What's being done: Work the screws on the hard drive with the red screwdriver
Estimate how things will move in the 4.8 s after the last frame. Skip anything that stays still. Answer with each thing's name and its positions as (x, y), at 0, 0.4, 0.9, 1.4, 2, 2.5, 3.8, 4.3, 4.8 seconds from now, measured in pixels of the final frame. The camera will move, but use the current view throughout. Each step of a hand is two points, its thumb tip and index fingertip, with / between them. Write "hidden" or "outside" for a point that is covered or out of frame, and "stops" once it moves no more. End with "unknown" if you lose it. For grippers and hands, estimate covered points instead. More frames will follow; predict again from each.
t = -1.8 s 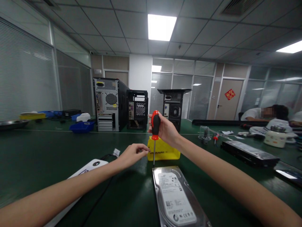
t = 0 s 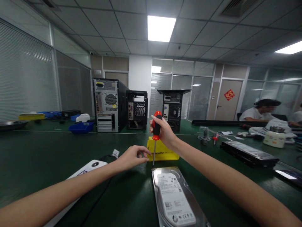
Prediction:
red and black screwdriver: (156, 134) (155, 134) (168, 122) (198, 164) (202, 174) stops
left hand: (149, 159)/(151, 155) (148, 157)/(151, 155) (148, 158)/(151, 157) (145, 162)/(145, 162) (144, 161)/(143, 160) (143, 163)/(143, 163) (145, 162)/(146, 160) (145, 162)/(146, 158) (146, 160)/(146, 158)
right hand: (154, 117)/(155, 119) (151, 119)/(156, 117) (164, 107)/(169, 103) (177, 160)/(173, 152) (174, 158)/(170, 153) (162, 155)/(160, 154) (163, 156)/(164, 156) stops

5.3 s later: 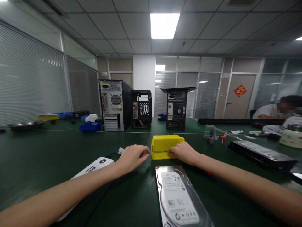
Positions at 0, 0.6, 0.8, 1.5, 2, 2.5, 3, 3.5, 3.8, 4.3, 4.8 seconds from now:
left hand: (149, 155)/(150, 155) (150, 156)/(151, 156) (149, 157)/(151, 157) (148, 155)/(150, 155) (150, 156)/(152, 156) (150, 159)/(152, 159) (154, 165)/(155, 166) (153, 165)/(155, 165) (152, 165)/(154, 165) stops
right hand: (171, 153)/(172, 154) (167, 152)/(166, 152) (167, 152)/(166, 152) (169, 151)/(170, 153) (168, 152)/(169, 153) (171, 155)/(171, 155) (186, 167)/(183, 167) (185, 168)/(180, 168) (185, 168)/(179, 167) stops

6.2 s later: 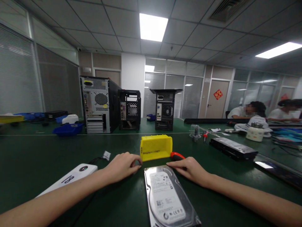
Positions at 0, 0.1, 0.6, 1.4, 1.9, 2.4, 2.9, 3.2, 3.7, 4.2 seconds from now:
red and black screwdriver: (178, 156) (178, 156) (178, 156) (176, 131) (174, 133) (173, 133) (174, 134) (173, 134) (169, 133) (173, 134)
right hand: (175, 170)/(166, 165) (175, 170)/(166, 165) (177, 160)/(175, 149) (176, 124)/(177, 115) (174, 127)/(175, 115) (173, 128)/(175, 116) (173, 132)/(172, 116) (167, 134)/(168, 109) (165, 126)/(162, 112) (169, 124)/(166, 112)

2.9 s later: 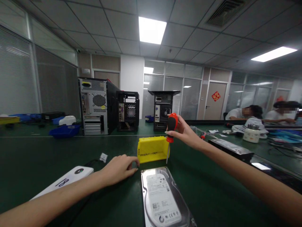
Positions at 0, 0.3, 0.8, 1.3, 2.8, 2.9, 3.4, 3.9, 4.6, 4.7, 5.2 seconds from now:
red and black screwdriver: (170, 136) (169, 136) (166, 135) (169, 136) (198, 185) stops
right hand: (169, 133)/(168, 117) (164, 136)/(165, 111) (161, 128)/(159, 114) (166, 126)/(163, 114) (171, 165)/(172, 167) (169, 163)/(170, 166) (165, 165)/(164, 168) (166, 166)/(164, 169) stops

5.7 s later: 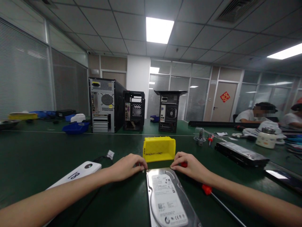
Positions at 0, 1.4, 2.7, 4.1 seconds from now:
red and black screwdriver: (206, 189) (199, 133) (181, 135) (177, 135)
right hand: (174, 167)/(171, 168) (194, 127)/(189, 127) (180, 130)/(179, 126) (173, 120)/(174, 115)

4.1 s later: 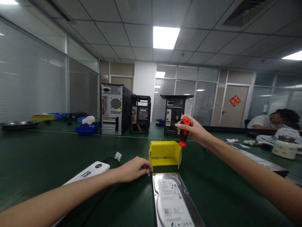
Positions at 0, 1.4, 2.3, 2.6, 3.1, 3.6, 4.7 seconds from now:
right hand: (179, 125)/(180, 120) (185, 118)/(177, 120) (181, 119)/(179, 122) (183, 118)/(179, 122) stops

